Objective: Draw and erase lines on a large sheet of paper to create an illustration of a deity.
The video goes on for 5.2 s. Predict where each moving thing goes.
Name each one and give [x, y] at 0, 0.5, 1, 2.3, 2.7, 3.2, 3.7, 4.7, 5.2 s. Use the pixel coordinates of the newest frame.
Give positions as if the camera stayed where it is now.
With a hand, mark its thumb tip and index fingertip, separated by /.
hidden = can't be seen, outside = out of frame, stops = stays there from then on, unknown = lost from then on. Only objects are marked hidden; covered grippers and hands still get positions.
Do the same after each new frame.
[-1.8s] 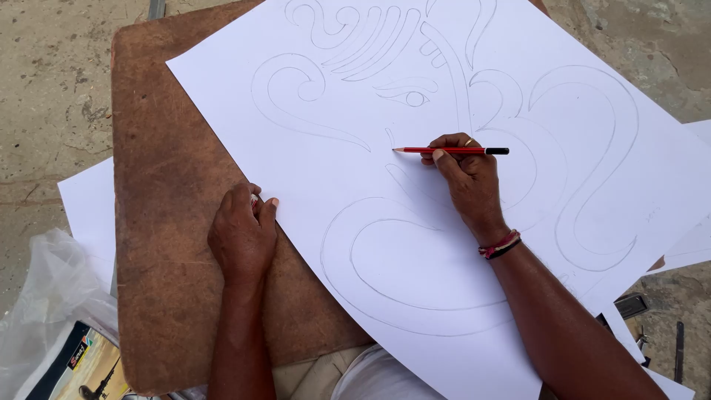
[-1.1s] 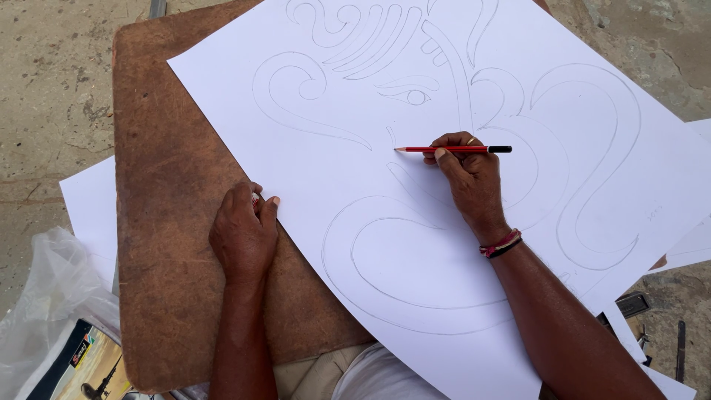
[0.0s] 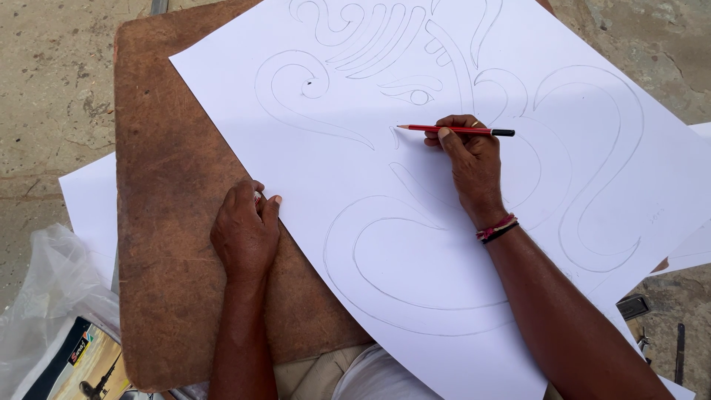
large white sheet with deity sketch: [431, 158] [441, 161] [467, 135] [458, 149] stops
red pencil with black end: [455, 130] [703, 239] outside [490, 168] [491, 168] [488, 169] [506, 165] [510, 159] [514, 169]
left hand: [277, 200]/[258, 190] [283, 200]/[270, 185] [357, 274]/[347, 254] [374, 259]/[367, 251] stops
right hand: [443, 127]/[436, 127] [655, 234]/[699, 230] [673, 140]/outside [477, 166]/[471, 163] [478, 166]/[473, 163] [476, 167]/[469, 163] [494, 163]/[487, 160] [499, 159]/[492, 154] [501, 168]/[495, 163]

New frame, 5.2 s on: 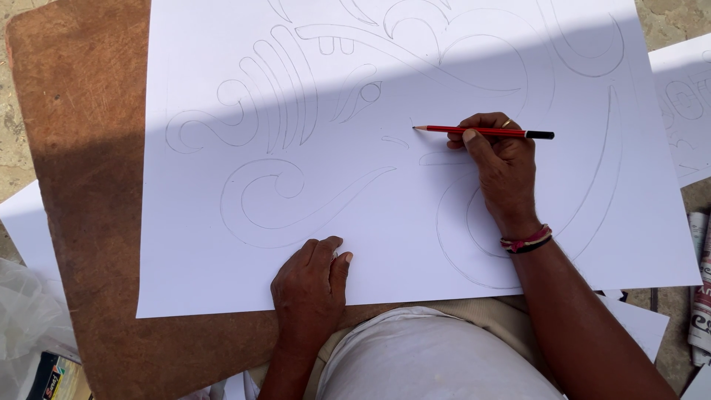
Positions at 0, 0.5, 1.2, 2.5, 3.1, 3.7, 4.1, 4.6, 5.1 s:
red pencil with black end: [483, 131] [486, 143] [479, 145] [467, 137] [476, 128] [477, 126] [479, 133] [483, 147] [481, 156]
right hand: [470, 131]/[463, 126] [472, 142]/[464, 139] [465, 144]/[457, 140] [454, 137]/[447, 131] [463, 128]/[455, 124] [463, 126]/[456, 121] [465, 133]/[457, 128] [469, 148]/[461, 141] [468, 156]/[460, 151]

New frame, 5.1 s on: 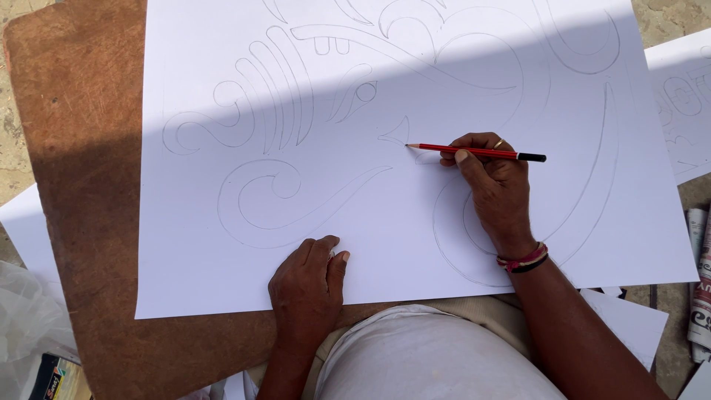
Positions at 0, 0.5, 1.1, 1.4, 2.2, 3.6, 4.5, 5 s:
red pencil with black end: [475, 151] [477, 151] [472, 149] [466, 144] [446, 138] [468, 142] [479, 148] [477, 147]
right hand: [462, 151]/[454, 146] [463, 151]/[456, 146] [457, 148]/[450, 143] [452, 145]/[444, 140] [432, 138]/[425, 135] [454, 142]/[447, 137] [464, 148]/[458, 141] [463, 148]/[457, 141]

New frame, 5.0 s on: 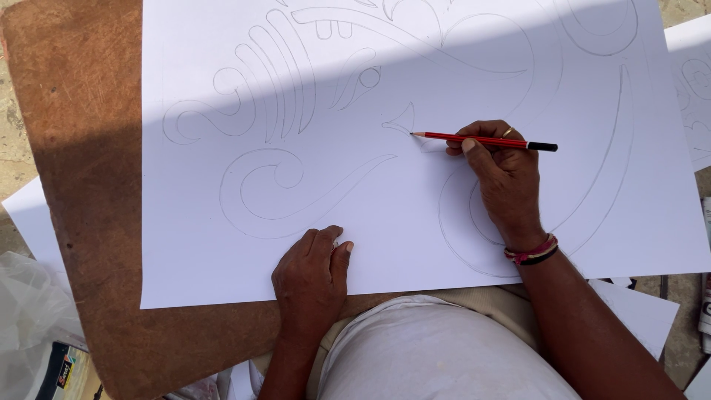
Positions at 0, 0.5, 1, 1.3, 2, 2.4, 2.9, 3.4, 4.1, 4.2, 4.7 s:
large white sheet with deity sketch: [420, 106] [420, 106] [420, 106] [420, 106] [420, 106] [420, 106] [420, 106] [420, 106] [410, 102] [407, 101] [360, 108]
red pencil with black end: [483, 140] [481, 142] [597, 120] [667, 127] [485, 117] [482, 118] [481, 120] [484, 119] outside outside [493, 252]
left hand: [347, 242]/[337, 233] [346, 243]/[336, 233] [343, 247]/[335, 238] [343, 253]/[333, 242] [340, 253]/[331, 243] [339, 253]/[330, 244] [339, 254]/[330, 245] [339, 254]/[330, 246] [348, 299]/[331, 259] [336, 292]/[319, 254] [213, 172]/[191, 168]
right hand: [469, 140]/[462, 134] [467, 142]/[459, 137] [577, 116]/[575, 104] [650, 122]/[639, 114] [468, 116]/[458, 113] [463, 117]/[454, 113] [463, 120]/[453, 118] [467, 119]/[458, 117] [684, 197]/[680, 173] [704, 199]/[684, 181] [505, 296]/[500, 275]

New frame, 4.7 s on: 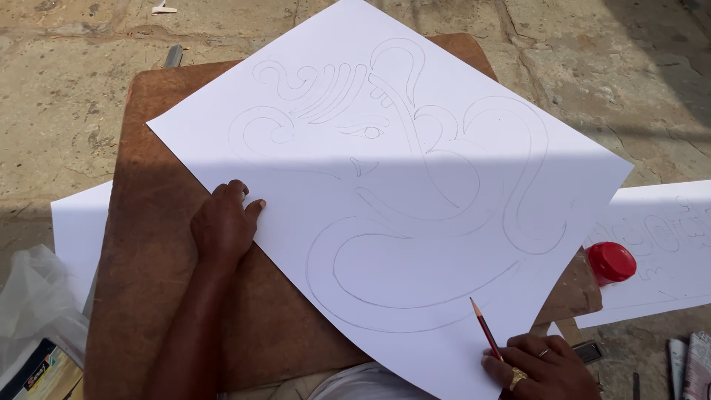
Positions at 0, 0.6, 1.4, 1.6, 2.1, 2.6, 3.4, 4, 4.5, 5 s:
large white sheet with deity sketch: [391, 178] [383, 168] [389, 165] [391, 162] [406, 166] [403, 178] [359, 164] [366, 182] [367, 195] [367, 195]
red pencil with black end: [487, 331] [342, 335] [557, 267] [576, 283] [596, 248] [613, 305] [277, 348] [603, 173] [511, 160] [409, 146]
small white and red eraser: hidden [221, 223] [221, 145] [220, 138] [235, 138] [224, 207] [255, 149] [278, 106] [321, 117] [358, 112]
left hand: [259, 204]/[242, 197] [243, 215]/[233, 221] [237, 146]/[232, 146] [238, 139]/[233, 140] [255, 136]/[253, 142] [247, 207]/[245, 211] [275, 109]/[271, 111] [282, 104]/[288, 104] [323, 112]/[323, 115] [360, 115]/[354, 112]
right hand: [494, 380]/[491, 356] [361, 366]/[370, 366] [532, 274]/[538, 256] [551, 289]/[561, 268] [566, 254]/[585, 237] [596, 319]/[593, 289] [310, 377]/[314, 369] [581, 160]/[592, 165] unknown

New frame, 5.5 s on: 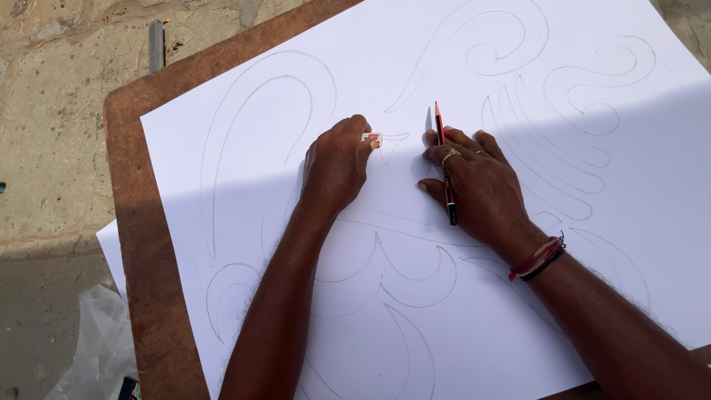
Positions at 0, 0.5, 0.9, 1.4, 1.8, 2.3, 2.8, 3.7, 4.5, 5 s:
red pencil with black end: [444, 163] [445, 163] [420, 143] [449, 138] [443, 138] [442, 141] [441, 138] [457, 131] [450, 135] [445, 135]
small white and red eraser: [371, 140] [376, 126] [281, 160] [255, 168] [256, 167] [257, 167] [256, 167] [370, 146] [328, 159] [317, 162]
left hand: [374, 138]/[367, 135] [375, 132]/[366, 129] [284, 164]/[282, 163] [254, 170]/[249, 171] [255, 167]/[251, 169] [256, 167]/[251, 169] [257, 167]/[251, 169] [373, 147]/[366, 141] [334, 165]/[334, 164] [315, 164]/[312, 159]
right hand: [423, 186]/[431, 156] [423, 189]/[431, 159] [389, 190]/[402, 142] [435, 132]/[420, 132] [424, 136]/[419, 139] [422, 140]/[417, 142] [423, 137]/[416, 140] [439, 130]/[432, 134] [432, 135]/[424, 137] [429, 137]/[420, 140]

